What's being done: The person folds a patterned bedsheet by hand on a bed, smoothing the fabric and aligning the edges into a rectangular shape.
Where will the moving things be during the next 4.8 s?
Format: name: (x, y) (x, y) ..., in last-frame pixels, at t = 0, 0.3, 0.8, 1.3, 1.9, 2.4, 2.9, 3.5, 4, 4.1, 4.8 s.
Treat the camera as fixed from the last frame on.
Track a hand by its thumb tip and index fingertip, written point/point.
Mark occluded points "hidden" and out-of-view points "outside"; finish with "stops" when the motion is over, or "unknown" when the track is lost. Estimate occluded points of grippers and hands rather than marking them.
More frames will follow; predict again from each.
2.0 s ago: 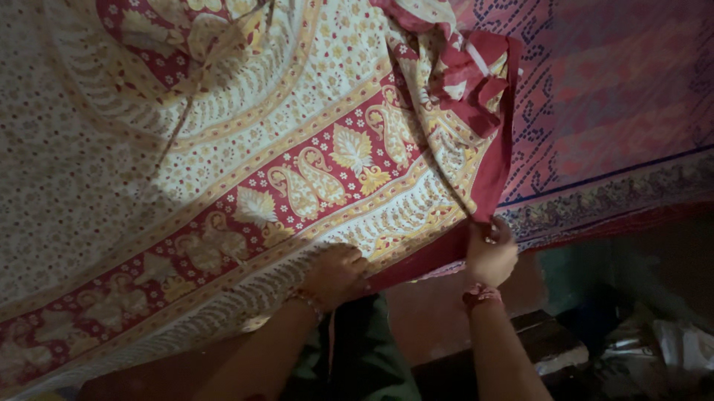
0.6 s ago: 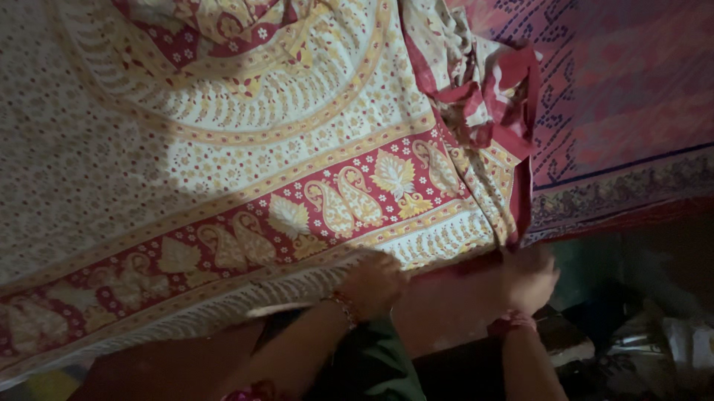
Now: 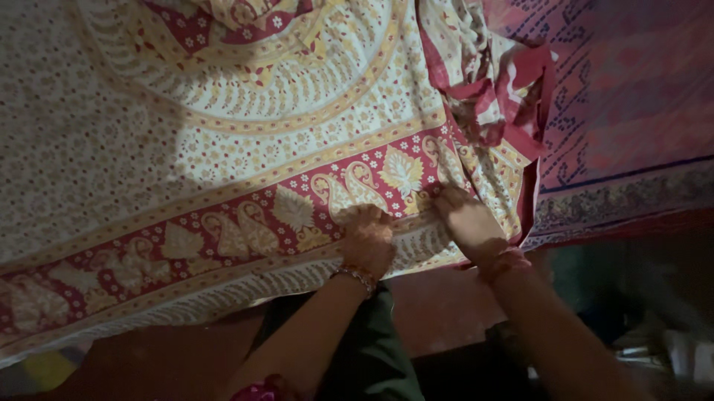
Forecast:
cream and red patterned bedsheet: (268, 139) (262, 138) (257, 135) (249, 142) (271, 151) (265, 169) (251, 181) (255, 191) (256, 187) (252, 187) (217, 185)
left hand: (386, 236)/(386, 222) (392, 241)/(390, 221) (390, 254)/(391, 234) (383, 246)/(383, 237) (326, 279)/(330, 269) (332, 280)/(333, 270) (316, 286)/(310, 275) (240, 333)/(237, 312) (225, 322)/(219, 302) (230, 311)/(223, 294) (115, 326)/(110, 330)
right hand: (448, 216)/(436, 200) (462, 217)/(442, 198) (483, 216)/(470, 191) (505, 229)/(486, 207) (363, 277)/(356, 266) (348, 265)/(341, 261) (326, 311)/(311, 296) (257, 284)/(256, 265) (258, 314)/(249, 302) (250, 298)/(236, 283) (246, 184)/(236, 167)

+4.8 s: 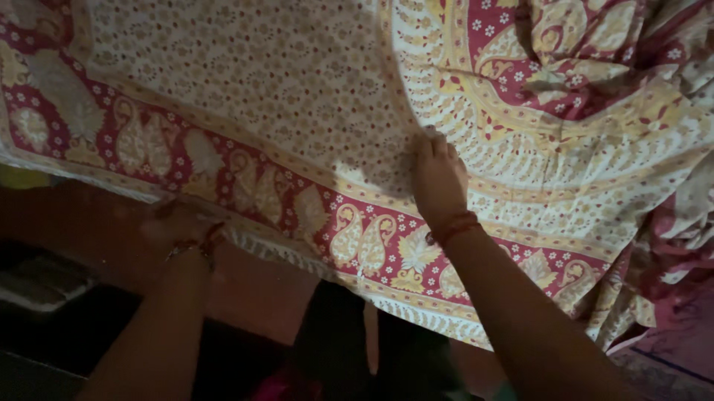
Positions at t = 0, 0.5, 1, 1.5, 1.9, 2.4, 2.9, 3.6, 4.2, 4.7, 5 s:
cream and red patterned bedsheet: (379, 139) (386, 137) (384, 147) (377, 151) (382, 149) (367, 145) (345, 153) (367, 157) (375, 160) (370, 157) (375, 148)
left hand: (190, 200)/(177, 198) (174, 186)/(163, 186) (166, 180)/(154, 179) (158, 181)/(135, 171) (241, 145)/(212, 108) (241, 140)/(243, 119) (232, 114)/(232, 91) (170, 113)/(167, 101) (171, 97)/(172, 89) (162, 127)/(131, 105) (110, 176)/(87, 175)
right hand: (420, 161)/(422, 140) (452, 138)/(476, 115) (485, 120)/(491, 102) (469, 140)/(476, 114) (424, 154)/(439, 117) (441, 154)/(455, 140) (456, 120)/(466, 118) (492, 202)/(512, 178) (519, 199)/(549, 179) (445, 179)/(459, 157) (327, 194)/(325, 171)

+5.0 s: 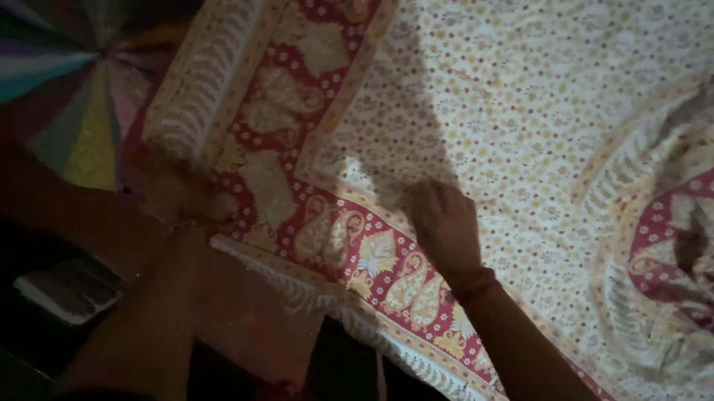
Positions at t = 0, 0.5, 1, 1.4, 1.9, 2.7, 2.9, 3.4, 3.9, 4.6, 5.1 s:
cream and red patterned bedsheet: (469, 167) (452, 178) (443, 174) (442, 173) (452, 183) (461, 183) (461, 180) (465, 172) (451, 153) (442, 135) (481, 143)
left hand: (173, 149)/(148, 143) (136, 140)/(116, 136) (156, 98)/(137, 87) (186, 75)/(171, 64) (184, 78)/(172, 71) (218, 94)/(215, 97) (196, 95)/(193, 99) (199, 109)/(190, 99) (187, 111)/(169, 99) (193, 106)/(167, 84) (255, 99)/(227, 62)
right hand: (414, 209)/(418, 185) (378, 169)/(378, 151) (371, 157)/(372, 146) (359, 152)/(368, 145) (386, 146)/(389, 138) (391, 148)/(393, 136) (389, 146)/(390, 137) (391, 141)/(407, 110) (381, 117)/(387, 103) (358, 90)/(361, 78) (399, 83)/(398, 58)

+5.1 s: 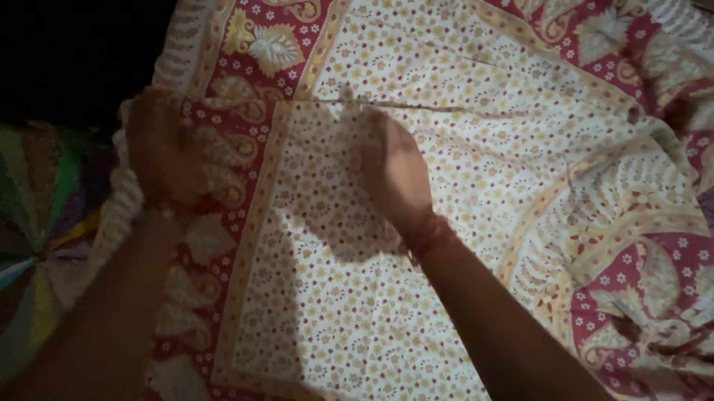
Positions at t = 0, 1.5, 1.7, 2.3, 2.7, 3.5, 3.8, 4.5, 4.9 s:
cream and red patterned bedsheet: (446, 206) (454, 183) (461, 184) (443, 207) (413, 204) (367, 208) (370, 200) (384, 207) (383, 221)
left hand: (213, 139)/(185, 98) (491, 212)/(497, 203) (502, 186)/(503, 180) (488, 299)/(494, 282) (472, 276)/(484, 245) (426, 320)/(440, 294) (432, 309)/(444, 291) (472, 301)/(470, 294) (555, 303)/(579, 287)
right hand: (370, 142)/(370, 118) (532, 241)/(544, 220) (564, 214)/(574, 203) (507, 322)/(500, 302) (598, 318)/(612, 285) (511, 375)/(538, 337) (515, 356)/(540, 320) (565, 341)/(577, 331) (654, 323)/(664, 322)

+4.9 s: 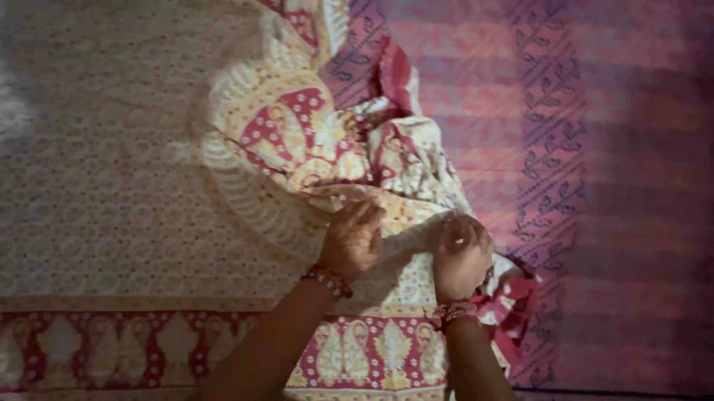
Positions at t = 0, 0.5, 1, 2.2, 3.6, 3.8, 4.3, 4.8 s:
cream and red patterned bedsheet: (223, 206) (246, 183) (244, 182) (341, 206) (330, 217) (370, 224) (391, 244) (399, 247)
left hand: (376, 230)/(383, 209) (445, 234)/(460, 225) (434, 216)/(452, 208) (530, 271)/(540, 266) (468, 311)/(474, 305) (463, 308)/(472, 301) (447, 302)/(445, 286) (472, 292)/(472, 294)
right hand: (448, 223)/(456, 221) (465, 256)/(468, 242) (468, 271)/(475, 263) (527, 399)/outside outside outside (445, 344)/(485, 355) (477, 393)/(479, 389)

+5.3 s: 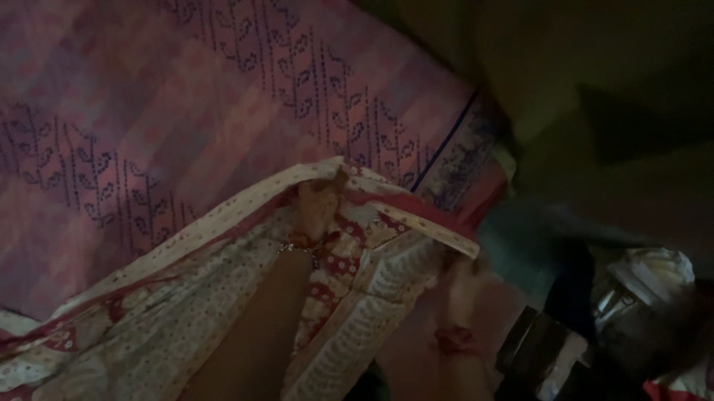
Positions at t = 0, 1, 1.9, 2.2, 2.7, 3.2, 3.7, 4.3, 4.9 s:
cream and red patterned bedsheet: (218, 312) (320, 263) (234, 292) (218, 297) (251, 304) (277, 263) (316, 203) (316, 189) (284, 150)
left hand: (339, 183)/(343, 180) (398, 132)/(398, 125) (348, 186)/(342, 183) (318, 205)/(302, 178) (303, 204)/(269, 191) (283, 88)/(285, 73) (303, 23)/(308, 16) (322, 30)/(324, 23) (399, 79)/(399, 67)
right hand: (462, 255)/(464, 249) (566, 186)/(572, 174) (433, 238)/(460, 213) (441, 235)/(466, 220) (463, 244)/(477, 237) (497, 204)/(526, 183) (542, 146)/(543, 148) (485, 156)/(503, 143) (520, 159)/(524, 160)

